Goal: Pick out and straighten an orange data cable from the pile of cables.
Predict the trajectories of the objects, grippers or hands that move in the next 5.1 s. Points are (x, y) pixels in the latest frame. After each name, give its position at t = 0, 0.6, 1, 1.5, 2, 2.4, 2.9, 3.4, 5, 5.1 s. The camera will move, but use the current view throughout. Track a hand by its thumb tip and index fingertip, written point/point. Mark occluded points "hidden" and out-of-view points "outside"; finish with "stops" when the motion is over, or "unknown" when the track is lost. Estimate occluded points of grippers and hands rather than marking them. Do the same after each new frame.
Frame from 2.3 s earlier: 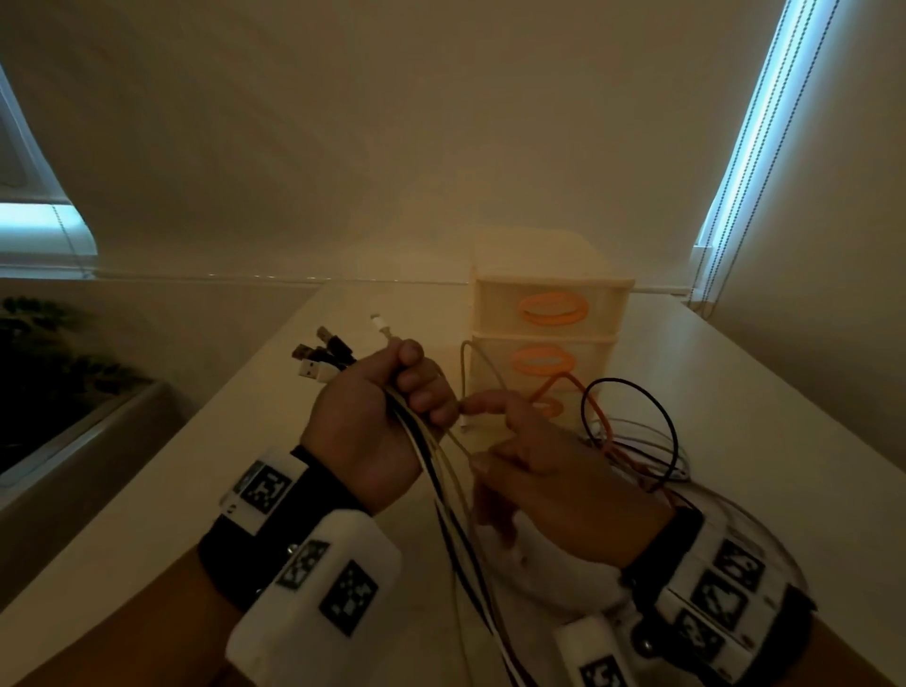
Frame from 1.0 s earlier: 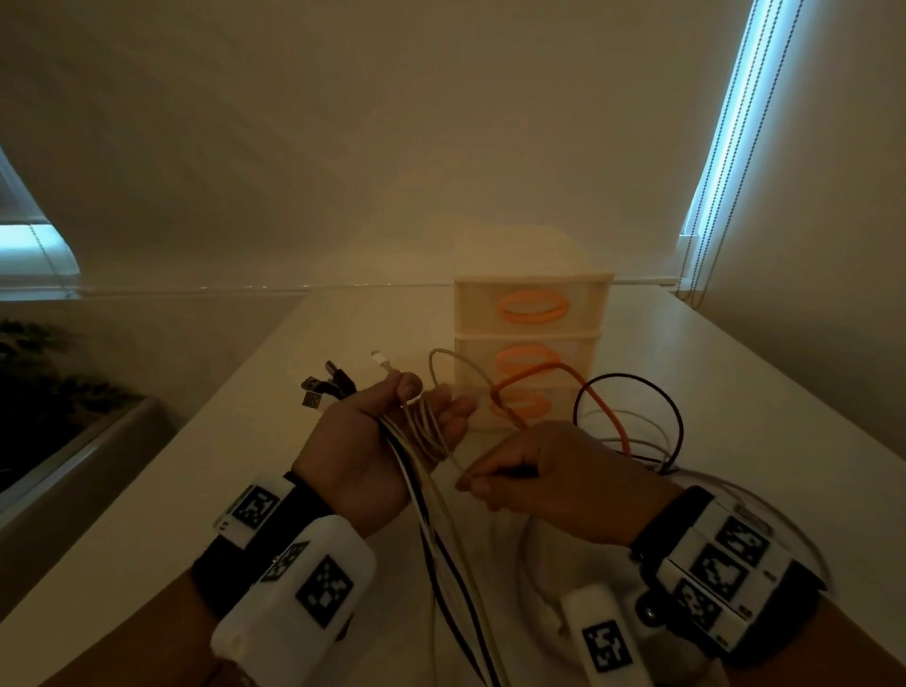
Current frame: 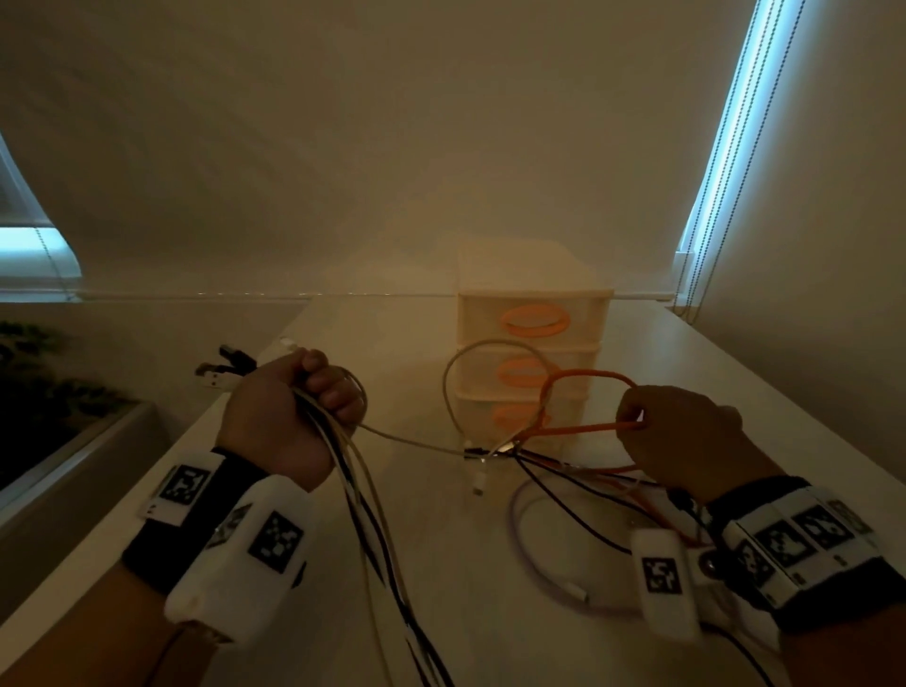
bundle of black and white cables: (340, 450) (330, 441) (319, 442) (398, 457) (414, 495) (399, 467) (385, 454) (415, 495) hidden hidden
beige data cable: (403, 441) (403, 427) (393, 463) (441, 483) (472, 460) (429, 470) (439, 456) (471, 453) hidden hidden
orange data cable: (566, 397) (570, 378) (600, 374) (594, 517) stops
black data cable: (573, 503) (722, 428) (755, 436) (633, 557) stops
purple data cable: (527, 559) (511, 579) (508, 582) (546, 580) stops
thin white data cable: (566, 581) (534, 613) (539, 582) (652, 395) stops
left hand: (314, 357)/(312, 371) (307, 334)/(289, 347) (292, 337)/(278, 349) (385, 359)/(374, 379) (464, 420)/(442, 460) (393, 372)/(391, 395) (374, 357)/(366, 379) (461, 411)/(443, 453) unknown
right hand: (629, 426)/(615, 425) (527, 507)/(488, 440) (545, 470)/(534, 402) (458, 481)/(449, 471) (502, 415)/(509, 433) (459, 482)/(447, 499) (487, 485)/(463, 488) (501, 423)/(505, 443) unknown

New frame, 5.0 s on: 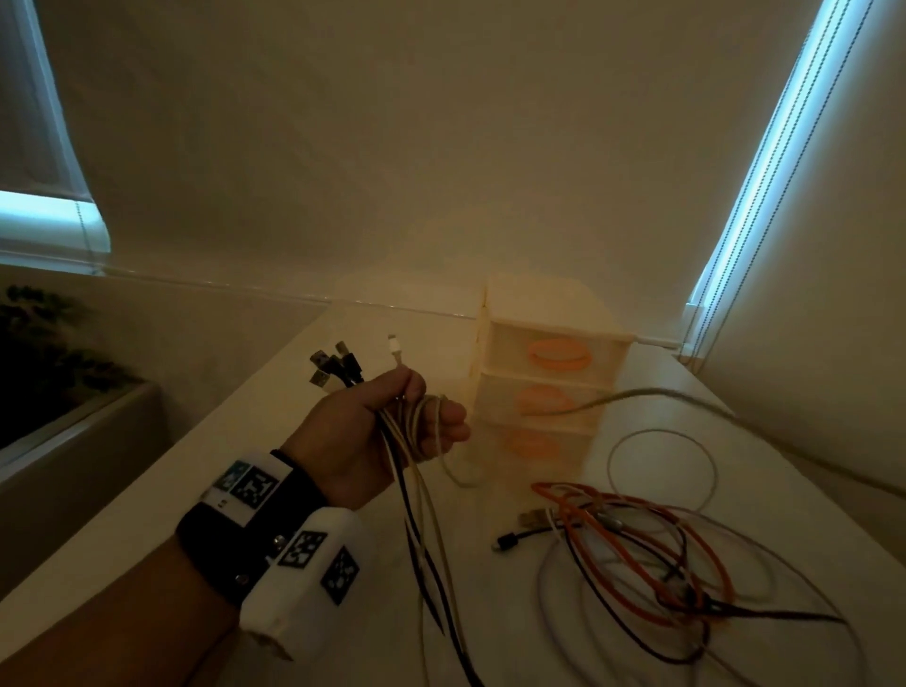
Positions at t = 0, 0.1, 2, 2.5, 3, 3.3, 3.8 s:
bundle of black and white cables: hidden hidden hidden hidden hidden (448, 518) (468, 546)
beige data cable: hidden hidden hidden hidden hidden (475, 545) (494, 578)

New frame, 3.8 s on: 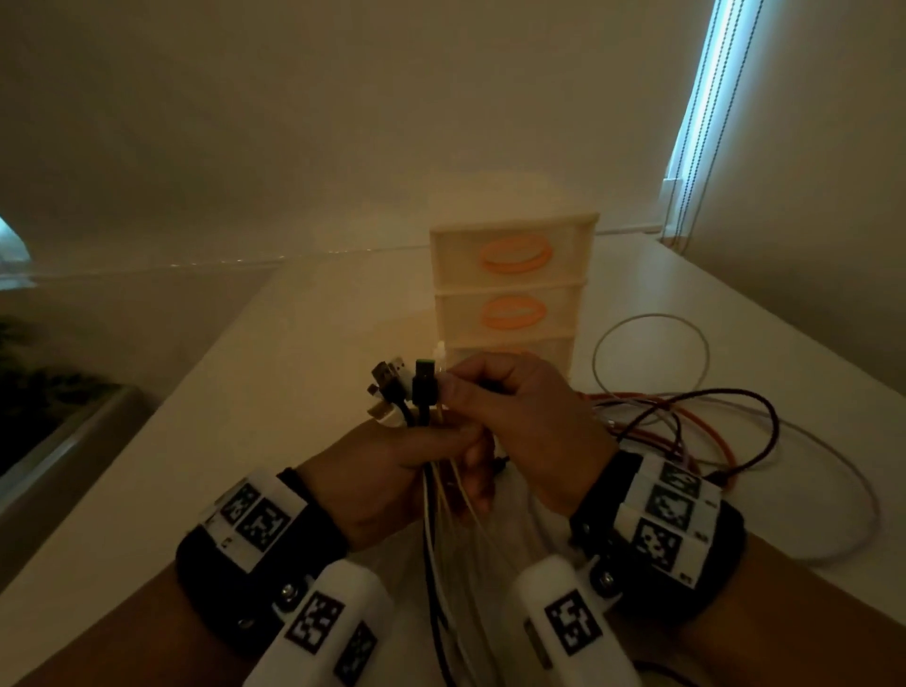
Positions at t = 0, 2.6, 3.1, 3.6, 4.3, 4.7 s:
bundle of black and white cables: (436, 484) hidden hidden hidden (343, 478) (325, 439)
beige data cable: (470, 510) hidden hidden hidden (415, 555) hidden

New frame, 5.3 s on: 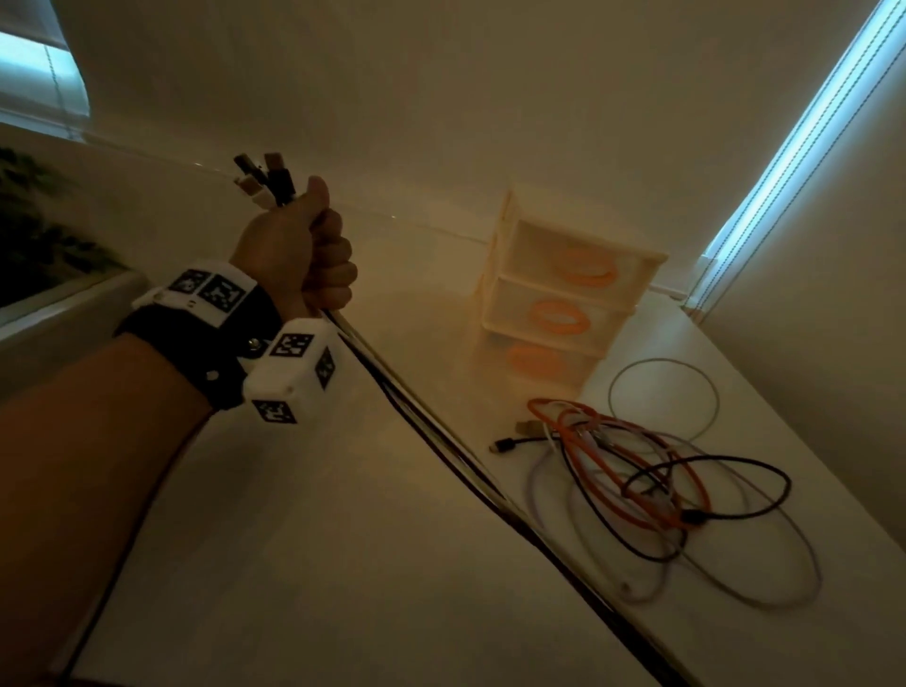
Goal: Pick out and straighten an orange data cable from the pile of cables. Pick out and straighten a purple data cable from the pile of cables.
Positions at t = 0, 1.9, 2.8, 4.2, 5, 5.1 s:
bundle of black and white cables: hidden hidden (370, 394) (383, 404) (410, 380) (407, 381)
beige data cable: hidden hidden (421, 524) (420, 516) (447, 458) (448, 461)
orange data cable: (612, 460) (612, 460) (585, 445) (635, 405) (484, 324) (494, 327)

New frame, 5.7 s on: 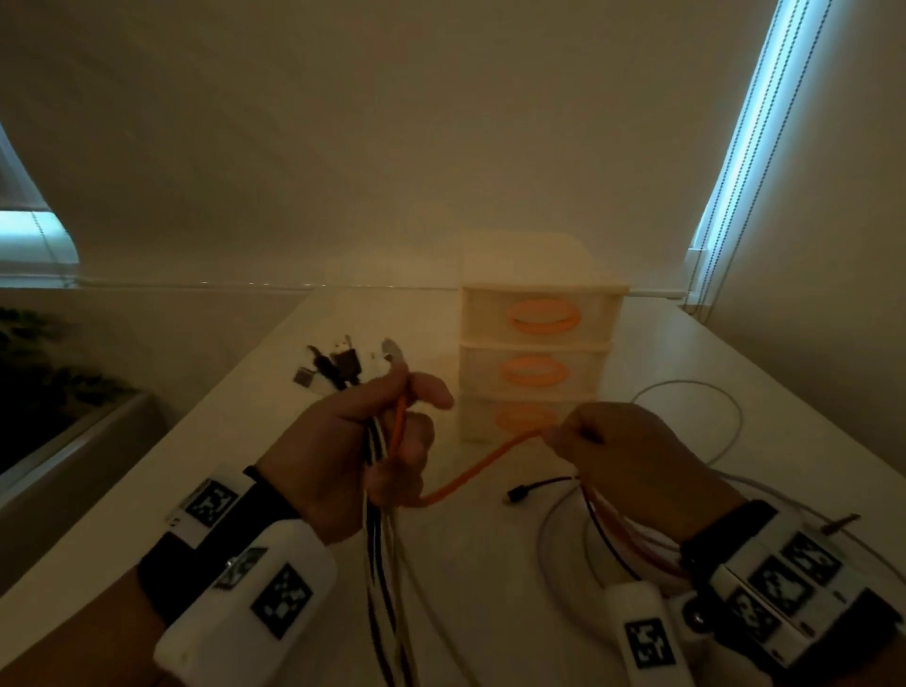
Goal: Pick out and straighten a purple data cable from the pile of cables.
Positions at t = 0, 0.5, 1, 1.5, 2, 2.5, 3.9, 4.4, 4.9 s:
bundle of black and white cables: (379, 489) (415, 475) (387, 467) (395, 486) (413, 476) (352, 451) (405, 477) (338, 444) (316, 445)
beige data cable: (429, 609) (471, 572) (471, 591) (447, 604) (473, 566) (439, 556) (468, 582) (429, 574) (408, 577)
orange data cable: (481, 465) (445, 457) (448, 460) (480, 486) (448, 457) (429, 430) (444, 459) (423, 413) (410, 396)
black data cable: (587, 517) (587, 517) (587, 517) (587, 517) (587, 517) (587, 517) (587, 517) (546, 500) (540, 501)
purple data cable: (549, 581) (549, 581) (549, 581) (549, 581) (549, 581) (549, 581) (549, 581) (522, 626) (562, 596)
thin white data cable: (687, 387) (687, 387) (687, 387) (687, 387) (687, 387) (687, 387) (687, 387) (571, 467) (590, 440)
left hand: (403, 368)/(449, 401) (402, 361)/(458, 349) (361, 348)/(407, 356) (424, 371)/(410, 426) (387, 358)/(407, 406) (309, 327)/(320, 361) (377, 358)/(389, 400) (286, 317)/(298, 347) (248, 319)/(262, 343)
right hand: (542, 428)/(573, 460) (478, 483)/(462, 490) (517, 475)/(518, 511) (552, 423)/(578, 462) (483, 482)/(469, 500) (514, 460)/(509, 484) (483, 499)/(479, 495) (545, 499)/(533, 438) (629, 422)/(636, 436)

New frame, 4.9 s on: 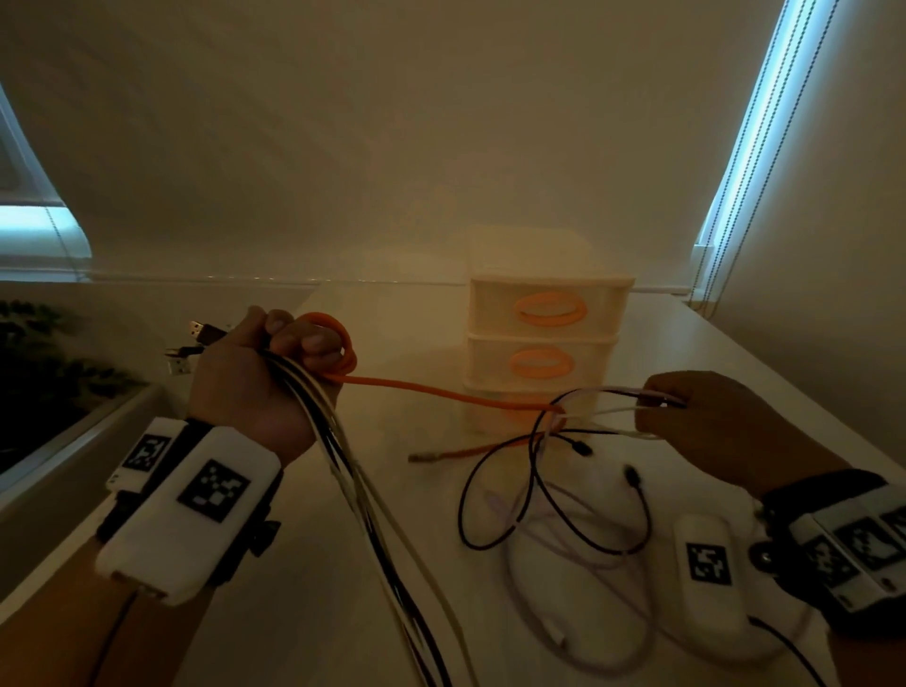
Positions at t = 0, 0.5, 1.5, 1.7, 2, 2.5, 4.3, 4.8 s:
bundle of black and white cables: (328, 432) (403, 452) (422, 475) (417, 464) (396, 463) (409, 486) hidden (414, 471)
beige data cable: (418, 559) (448, 544) (464, 547) (463, 545) (467, 571) (466, 588) hidden (473, 567)
orange data cable: (418, 388) (427, 424) (456, 452) (454, 445) (440, 436) (472, 479) hidden (509, 520)
black data cable: (545, 489) (537, 541) stops
purple data cable: (566, 581) (535, 601) stops
thin white data cable: (595, 429) hidden hidden hidden (755, 590) stops
left hand: (263, 310)/(278, 333) (361, 320)/(374, 359) (402, 355)/(409, 403) (402, 350)/(405, 397) (379, 340)/(379, 381) (432, 366)/(421, 420) unknown
right hand: (633, 413)/(640, 427) (449, 466)/(439, 436) (500, 467)/(498, 490) (512, 461)/(511, 474) (521, 449)/(543, 478) (536, 401)/(561, 441) unknown

